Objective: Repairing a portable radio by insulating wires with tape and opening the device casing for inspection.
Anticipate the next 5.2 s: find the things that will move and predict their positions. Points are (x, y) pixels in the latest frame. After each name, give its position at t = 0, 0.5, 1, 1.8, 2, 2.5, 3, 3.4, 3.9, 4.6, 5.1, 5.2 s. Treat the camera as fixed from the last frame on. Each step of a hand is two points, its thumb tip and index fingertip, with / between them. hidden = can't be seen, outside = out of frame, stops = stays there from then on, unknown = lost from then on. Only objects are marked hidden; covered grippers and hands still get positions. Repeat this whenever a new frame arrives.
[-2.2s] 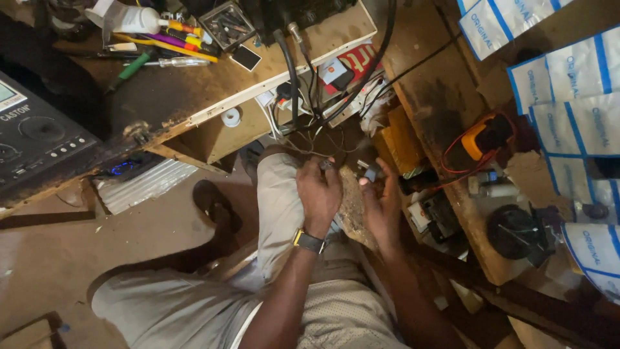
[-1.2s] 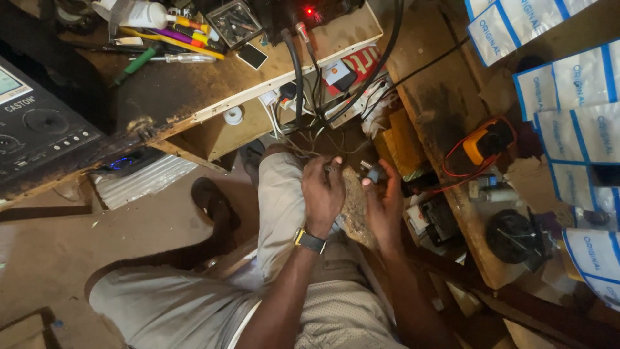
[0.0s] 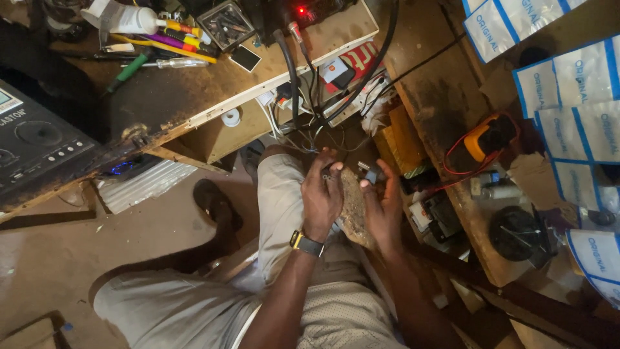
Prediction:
black power cord with plug and two-hole connector: (326, 173) (327, 174) (326, 173) (326, 172) (325, 172) (325, 172) (325, 173) (325, 171) (325, 171) (323, 172) (335, 181) (339, 182)
right hand: (364, 184)/(380, 163) (365, 183)/(381, 162) (363, 184)/(379, 163) (366, 183)/(379, 163) (366, 183)/(381, 163) (367, 183)/(382, 163) (369, 183)/(384, 162) (369, 182)/(383, 161) (368, 183)/(382, 163) (396, 166)/(396, 159) (384, 133)/(380, 128) (378, 130)/(380, 129)

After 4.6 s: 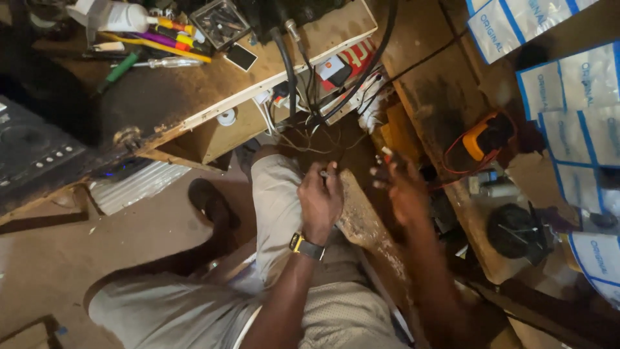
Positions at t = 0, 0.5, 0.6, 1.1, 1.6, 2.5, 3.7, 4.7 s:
black power cord with plug and two-hole connector: (324, 174) (334, 181) (338, 182) (349, 204) (347, 198) (341, 204) stops
right hand: (396, 166)/(396, 159) (382, 131)/(378, 126) (376, 129)/(378, 127) (371, 92)/(367, 92) (357, 94)/(355, 90) (367, 115)/(361, 108) (356, 110)/(350, 96) (337, 120)/(326, 126)

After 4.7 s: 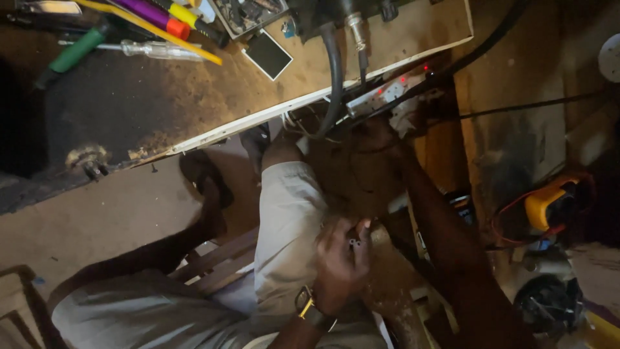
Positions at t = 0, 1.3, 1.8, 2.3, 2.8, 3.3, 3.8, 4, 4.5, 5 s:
black power cord with plug and two-hole connector: (355, 241) (356, 244) (356, 247) (354, 250) (349, 245) (348, 244) (341, 240) (345, 250) (242, 249) outside
left hand: (365, 227)/(360, 229) (362, 226)/(356, 229) (363, 221)/(358, 228) (362, 224)/(356, 231) (359, 222)/(352, 226) (359, 226)/(354, 234) (354, 233)/(354, 234) (356, 239)/(356, 235) (219, 222)/(256, 232) outside/(120, 327)
right hand: (361, 116)/(347, 120) (410, 82)/(404, 73) (409, 76)/(407, 71) (412, 97)/(412, 96) (424, 86)/(423, 91) (403, 110)/(403, 110) (410, 94)/(410, 99) (407, 148)/(406, 140) (392, 254)/(394, 237) outside/(130, 328)

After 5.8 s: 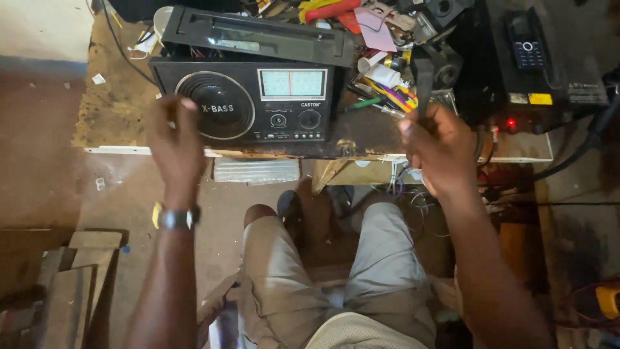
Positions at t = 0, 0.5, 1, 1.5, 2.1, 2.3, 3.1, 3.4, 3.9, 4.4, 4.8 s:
black power cord with plug and two-hole connector: (423, 92) (343, 97) (338, 99) (336, 99) (345, 103) (346, 102) (357, 132) (357, 148) (357, 164) (354, 172) (347, 177)
black radio front panel with speaker and circuit board: (244, 102) (243, 100) (244, 104) (245, 107) (247, 104) (247, 102) (246, 116) (248, 129) (254, 139) (258, 143) (260, 143)
left hand: (191, 105)/(187, 101) (157, 65)/(163, 67) (156, 80)/(163, 79) (150, 84)/(159, 86) (146, 88)/(159, 89) (142, 91)/(158, 93) (140, 113)/(156, 106) (154, 123)/(167, 116) (155, 130)/(166, 136) (153, 133)/(171, 144) (157, 135)/(177, 147)
right hand: (402, 125)/(403, 122) (336, 111)/(343, 103) (330, 109)/(335, 102) (331, 108)/(336, 101) (334, 111)/(341, 92) (335, 111)/(340, 96) (340, 126)/(346, 119) (345, 135)/(351, 123) (347, 144)/(350, 129) (346, 147)/(350, 135) (349, 146)/(347, 139)

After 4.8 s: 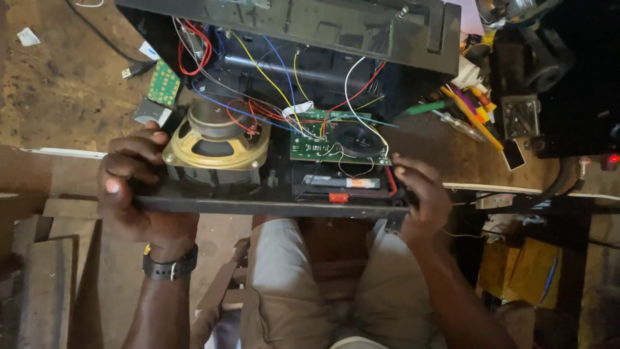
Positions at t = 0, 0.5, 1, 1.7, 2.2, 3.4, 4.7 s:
black power cord with plug and two-hole connector: (394, 227) (400, 217) (429, 164) (425, 164) (424, 159) hidden (418, 76)
black radio front panel with speaker and circuit board: (278, 174) (278, 168) (278, 129) (276, 132) (276, 129) (270, 164) (268, 174)
black radio rear casing with handle: (291, 44) (291, 44) (291, 44) (291, 44) (291, 44) (291, 44) (300, 54)
left hand: (117, 182)/(153, 187) (96, 166)/(142, 181) (64, 93)/(137, 121) (66, 95)/(147, 124) (60, 102)/(149, 124) (85, 168)/(149, 179) (122, 189)/(161, 195)
right hand: (402, 184)/(399, 170) (409, 187)/(402, 163) (401, 149)/(412, 130) (400, 152)/(408, 131) (399, 147)/(405, 131) (419, 102)/(484, 49) (410, 84)/(457, 41)

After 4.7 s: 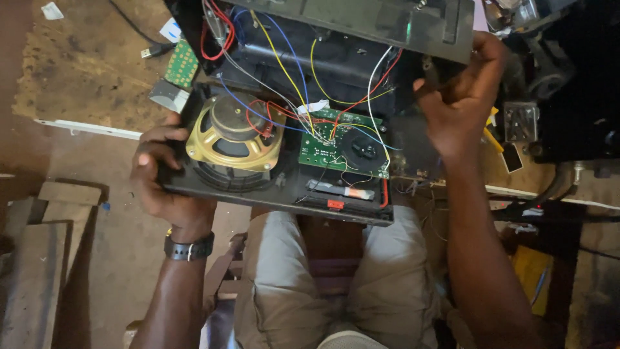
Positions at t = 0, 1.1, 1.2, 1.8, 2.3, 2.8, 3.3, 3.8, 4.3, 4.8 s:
black power cord with plug and two-hole connector: (430, 72) (427, 98) (424, 96) (432, 84) (452, 107) (443, 123) (447, 144) (437, 170) (436, 184) (407, 204)
black radio front panel with speaker and circuit board: (281, 157) (297, 151) (296, 150) (300, 149) (302, 148) (302, 147) (300, 151) (299, 148) (286, 147) (265, 149)
black radio rear casing with handle: (325, 39) (313, 37) (311, 34) (316, 28) (339, 37) (341, 36) (353, 47) (374, 49) (380, 58) (373, 75)
left hand: (143, 158)/(176, 170) (171, 177)/(205, 187) (173, 175)/(206, 186) (180, 171)/(208, 175) (181, 152)/(198, 153) (223, 185)/(209, 180) (289, 189)/(267, 173) (290, 184)/(258, 149) (270, 177)/(252, 142) (237, 170)/(228, 142)
right hand: (421, 80)/(470, 40) (426, 87)/(477, 38) (425, 89)/(477, 38) (427, 84)/(481, 26) (432, 86)/(475, 42) (431, 102)/(479, 42) (433, 106)/(477, 58) (438, 121)/(489, 86) (435, 143)/(488, 115) (427, 163)/(483, 145)

